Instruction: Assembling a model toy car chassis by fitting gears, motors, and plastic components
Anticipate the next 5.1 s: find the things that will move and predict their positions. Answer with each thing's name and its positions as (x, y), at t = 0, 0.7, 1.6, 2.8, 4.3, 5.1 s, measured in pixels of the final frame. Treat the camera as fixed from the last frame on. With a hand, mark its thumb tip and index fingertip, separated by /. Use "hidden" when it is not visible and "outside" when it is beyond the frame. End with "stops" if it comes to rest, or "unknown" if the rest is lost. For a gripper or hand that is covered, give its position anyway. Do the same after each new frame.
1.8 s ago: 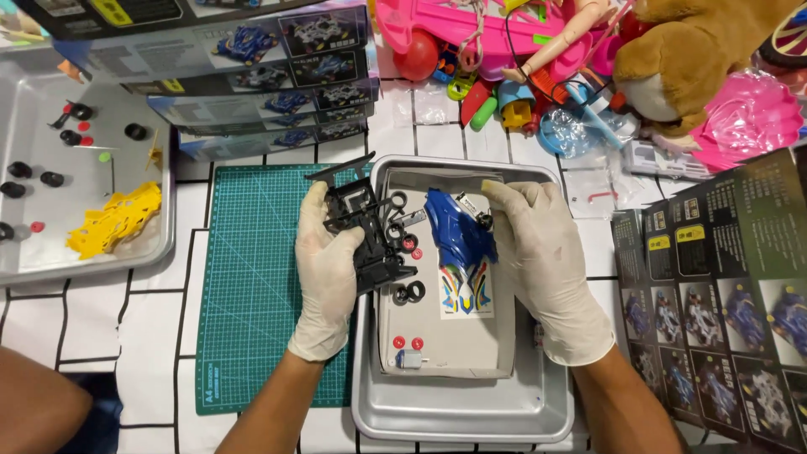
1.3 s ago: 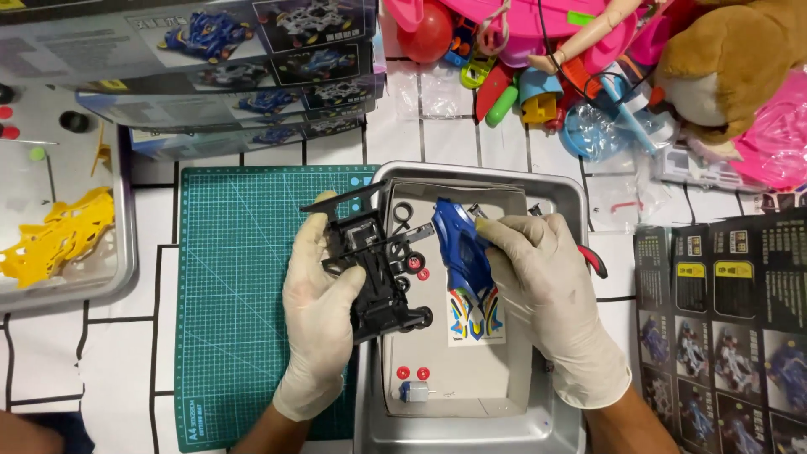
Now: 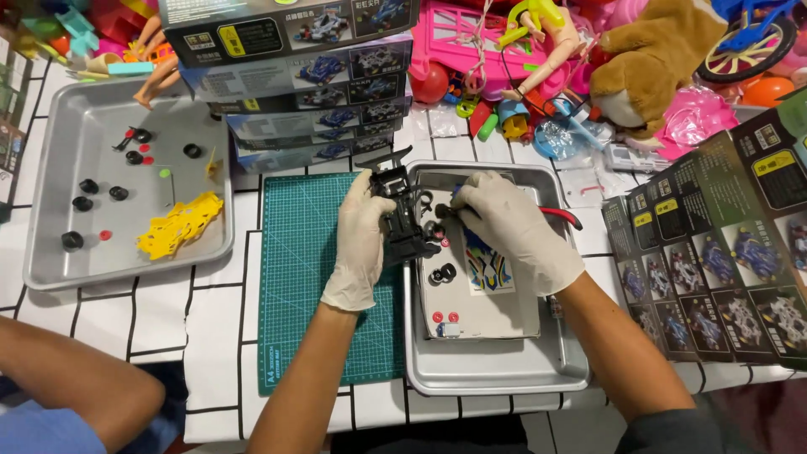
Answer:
black car chassis: (401, 211) (404, 224) (393, 219) (373, 228) (379, 193) (379, 193)
blue car body shell: (472, 232) (476, 225) (476, 221) (479, 215) (474, 224) (483, 207)
small silver motor: (448, 329) (448, 329) (448, 329) (454, 323) (411, 206) (404, 206)
left hand: (384, 208)/(363, 173) (406, 227)/(387, 171) (383, 219)/(362, 169) (362, 219)/(359, 185) (415, 209)/(412, 187) (415, 209)/(411, 187)
right hand: (465, 219)/(464, 207) (486, 208)/(480, 202) (492, 209)/(484, 202) (455, 332)/(441, 313) (480, 261)/(476, 200) (513, 204)/(504, 196)

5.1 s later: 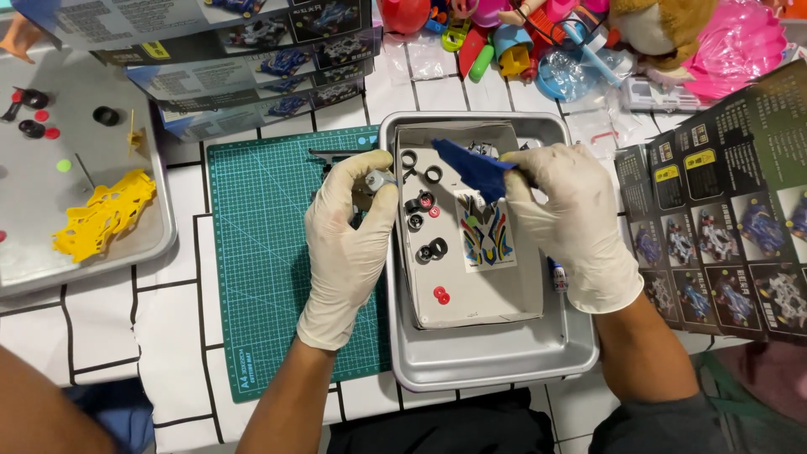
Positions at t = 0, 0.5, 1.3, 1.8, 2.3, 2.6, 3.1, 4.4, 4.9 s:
blue car body shell: (477, 169) (461, 171) (461, 171) (469, 184) (571, 98) (560, 98) (453, 204) (456, 192) (457, 193)
small silver motor: (378, 180) (374, 179) (379, 185) (395, 192) (384, 186) stops
left hand: (392, 187)/(384, 159) (385, 180)/(391, 156) (388, 184)/(390, 151) (405, 189)/(409, 164) stops
right hand: (515, 168)/(504, 159) (443, 229)/(471, 175) (465, 230)/(432, 179) (469, 242)/(472, 161) (607, 122)/(626, 94) (593, 126)/(617, 99) (490, 227)/(476, 193) (504, 170)/(496, 162) (485, 202)/(495, 205)

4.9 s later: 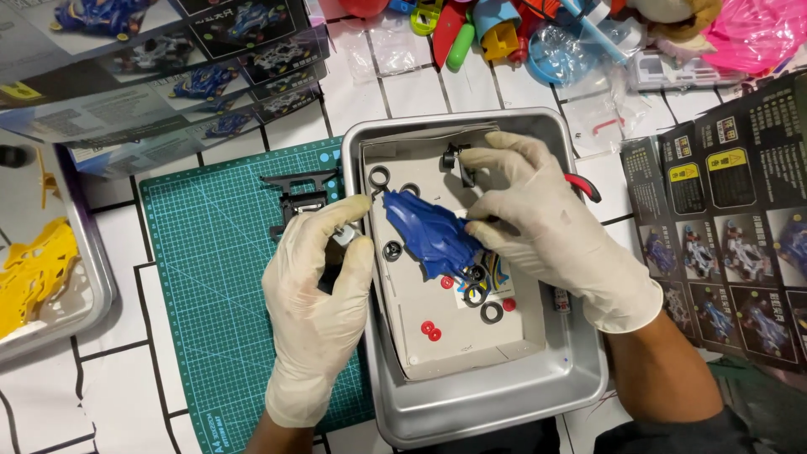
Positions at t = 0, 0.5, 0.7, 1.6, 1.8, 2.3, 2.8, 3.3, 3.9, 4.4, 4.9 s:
blue car body shell: (432, 235) (510, 124) (497, 126) (451, 238) stops
small silver motor: (344, 235) (334, 234) (341, 235) (366, 240) (365, 245) (395, 258) (418, 265) (414, 265) (419, 264) (429, 276) (450, 299)
left hand: (355, 240)/(362, 208) (346, 238)/(355, 208) (354, 240)/(362, 208) (385, 239)/(369, 215) (389, 244)/(371, 220) (411, 262)/(399, 238) (435, 273)/(428, 252) (427, 268)/(426, 245) (425, 270)/(431, 247) (436, 280)/(447, 247) (462, 312)/(455, 265)
right hand: (469, 229)/(481, 232) (553, 142)/(560, 149) (542, 154)/(546, 154) (418, 354)/(390, 353) (402, 351)/(389, 363) (450, 255)/(447, 237) (427, 261)/(424, 244) (434, 262)/(428, 250) (435, 263)/(435, 247) (435, 287)/(409, 215) (449, 305)/(422, 315)

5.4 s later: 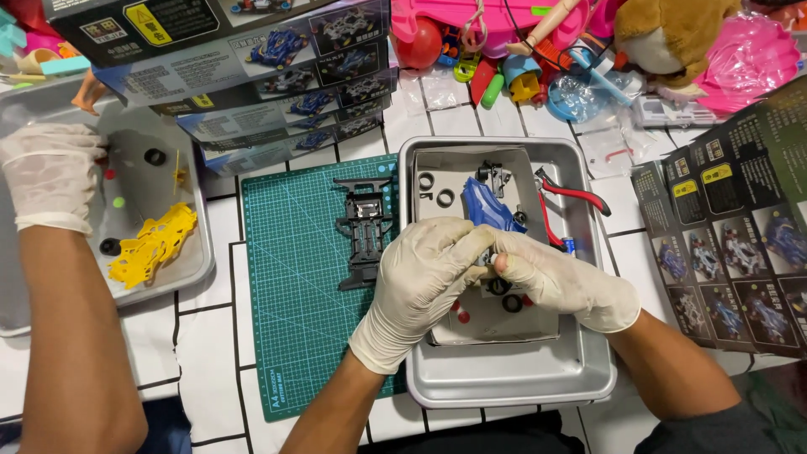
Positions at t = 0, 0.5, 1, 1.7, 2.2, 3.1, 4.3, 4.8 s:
black car chassis: (366, 232) (366, 232) (366, 232) (366, 232) (366, 232) (366, 232) (353, 222) (399, 234)
small silver motor: (487, 257) (487, 260) (490, 263) (490, 265) (457, 238) (461, 232) (463, 233) (475, 224)
left hand: (496, 266)/(492, 228) (497, 257)/(491, 228) (496, 275)/(497, 234) (492, 273)/(498, 236) (470, 247)/(473, 214) (477, 242)/(457, 236) (342, 222)/(329, 212) (390, 224)/(376, 182)
right hand: (489, 253)/(457, 270) (485, 253)/(457, 278) (500, 255)/(464, 279) (494, 270)/(466, 278) (470, 258)/(462, 216) (473, 237)/(466, 217) (461, 238)/(455, 216) (472, 228)/(480, 203)

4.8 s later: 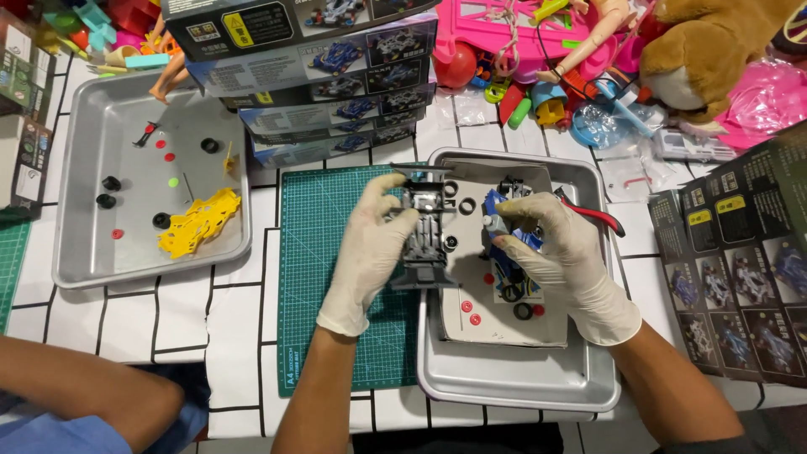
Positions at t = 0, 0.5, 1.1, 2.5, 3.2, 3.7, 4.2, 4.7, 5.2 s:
black car chassis: (424, 230) (479, 270) (483, 266) (488, 266) (480, 258) stops
small silver motor: (496, 226) (492, 230) (491, 230) (493, 230) (477, 218) stops
left hand: (418, 217)/(408, 180) (475, 250)/(468, 217) (483, 242)/(472, 208) (484, 236)/(483, 225) (466, 231)/(462, 225) (465, 227)/(459, 222) stops
right hand: (492, 230)/(502, 206) (491, 235)/(501, 222) (497, 232)/(505, 220) (509, 221)/(517, 225) (486, 208)/(491, 213) (486, 206)/(493, 215) (487, 206)/(495, 207) (487, 209)/(488, 212) (488, 208)/(498, 200)

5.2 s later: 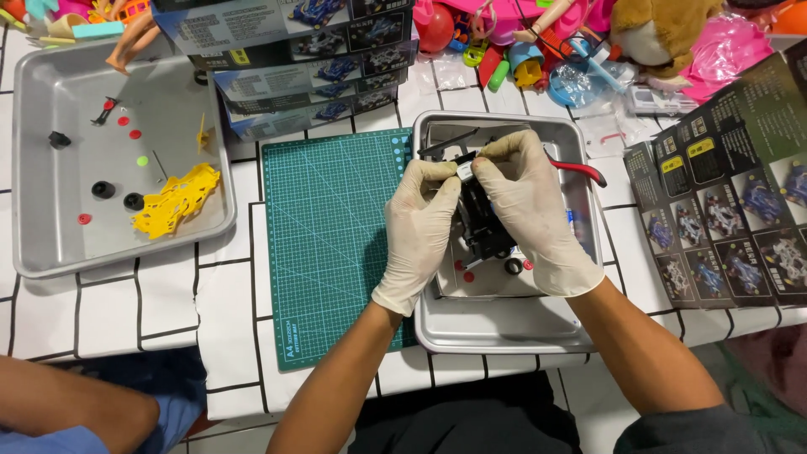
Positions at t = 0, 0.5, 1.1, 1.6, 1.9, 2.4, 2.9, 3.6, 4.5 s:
black car chassis: (477, 208) (483, 203) (480, 216) (479, 218) (482, 220) (483, 218) (481, 219) (475, 217) (396, 174)
small silver motor: (465, 170) (471, 169) (472, 176) (472, 177) (474, 179) (478, 180) (479, 186) (476, 190) hidden
left hand: (458, 177)/(452, 174) (461, 178)/(454, 174) (463, 182)/(458, 176) (468, 183)/(463, 175) (465, 186)/(460, 178) (465, 180)/(462, 172) (474, 186)/(471, 180) (479, 187)/(451, 160) (391, 149)/(361, 131)
right hand: (479, 162)/(489, 153) (499, 144)/(471, 147) (478, 180)/(470, 154) (469, 178)/(469, 164) (471, 180)/(471, 167) (489, 168)/(484, 162) (490, 179)/(508, 170) (489, 182)/(501, 178) (492, 203)/(489, 172)

